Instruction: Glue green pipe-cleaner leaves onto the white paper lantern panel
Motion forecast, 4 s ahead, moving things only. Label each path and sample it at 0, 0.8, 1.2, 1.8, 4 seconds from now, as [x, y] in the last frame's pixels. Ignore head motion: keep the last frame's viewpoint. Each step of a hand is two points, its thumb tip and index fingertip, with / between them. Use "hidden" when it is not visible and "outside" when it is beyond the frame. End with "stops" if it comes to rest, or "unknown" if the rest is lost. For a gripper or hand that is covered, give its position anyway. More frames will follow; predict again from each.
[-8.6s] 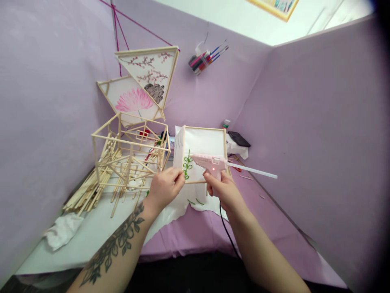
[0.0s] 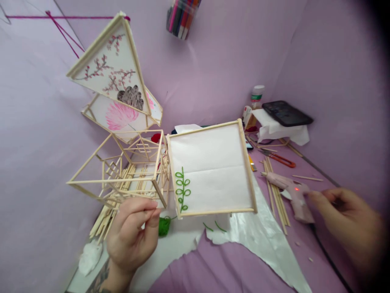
pink hot glue gun: [292, 192] [296, 203] [291, 197] [303, 205] [303, 205]
short green pipe-cleaner piece: [220, 227] [220, 227] [220, 227] [220, 227] [228, 250]
left hand: [154, 210]/[155, 216] [130, 243]/[137, 235] [160, 233]/[160, 219] [171, 238]/[170, 228] [197, 225]/[194, 219]
right hand: [310, 194]/[321, 203] [300, 201]/[314, 219] [297, 197]/[299, 204] [255, 228]/[252, 228] [238, 261]/[239, 269]

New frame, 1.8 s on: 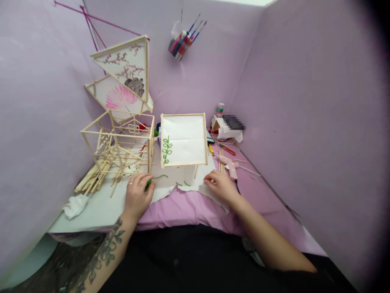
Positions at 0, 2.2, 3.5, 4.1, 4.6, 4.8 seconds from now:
left hand: [153, 183]/[154, 178] [173, 173]/[171, 173] [188, 186]/[188, 190] [188, 185]/[189, 185] [175, 176]/[177, 175] [176, 175]/[179, 174]
right hand: [207, 179]/[205, 181] [194, 185]/[194, 187] [191, 186]/[186, 184] [192, 185]/[191, 187] [194, 181]/[192, 182] [193, 182]/[191, 183]

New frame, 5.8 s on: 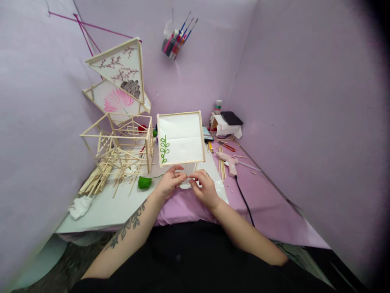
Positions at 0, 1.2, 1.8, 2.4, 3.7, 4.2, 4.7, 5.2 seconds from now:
left hand: [187, 176]/[182, 170] [188, 175]/[186, 176] [190, 177]/[190, 178] [191, 178]/[186, 184] [187, 184]/[186, 188] [190, 180]/[190, 182] [190, 180]/[190, 183] [190, 181]/[189, 186]
right hand: [192, 181]/[189, 178] [197, 177]/[195, 179] [194, 178]/[193, 180] [192, 178]/[190, 179] [191, 183]/[191, 186] [193, 179]/[191, 180] stops

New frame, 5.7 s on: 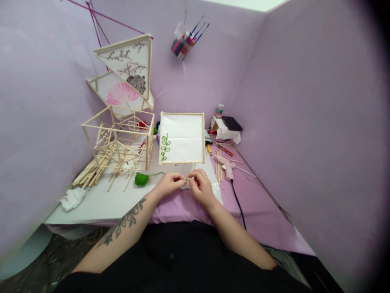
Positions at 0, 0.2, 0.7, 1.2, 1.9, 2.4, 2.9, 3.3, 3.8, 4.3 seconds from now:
pink hot glue gun: [227, 164] [227, 164] [227, 164] [227, 164] [226, 163] [231, 145] [184, 139] [192, 140] [191, 134] [186, 136]
short green pipe-cleaner piece: [186, 180] [186, 182] [189, 179] [187, 180] [185, 179] [172, 173] [170, 172] [168, 172] [165, 171] [158, 166]
left hand: [186, 182]/[186, 184] [186, 184]/[186, 186] [187, 179]/[188, 182] [187, 181]/[186, 186] [184, 180]/[184, 184] [171, 174]/[173, 175] [161, 169]/[163, 167] [162, 171]/[165, 169] [160, 171]/[164, 170] [156, 165]/[159, 167]
right hand: [191, 180]/[189, 179] [189, 183]/[188, 183] [193, 177]/[193, 181] [190, 179]/[190, 182] [223, 166]/[230, 164] [225, 153]/[228, 152] [181, 146]/[182, 151] [186, 148]/[187, 149] [186, 146]/[184, 146] [183, 149]/[187, 151]

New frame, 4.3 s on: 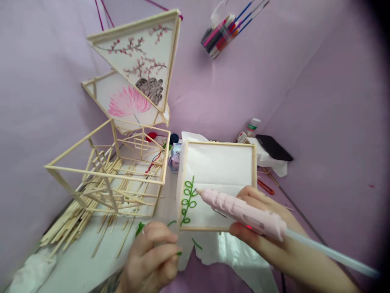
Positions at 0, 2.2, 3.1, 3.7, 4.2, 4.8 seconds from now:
pink hot glue gun: [250, 215] [325, 191] outside stops
short green pipe-cleaner piece: [179, 254] [184, 248] outside outside outside outside
left hand: [175, 252]/[180, 253] [177, 250]/[183, 251] outside outside outside outside
right hand: [231, 223]/[239, 230] [303, 207]/[302, 198] outside outside outside outside

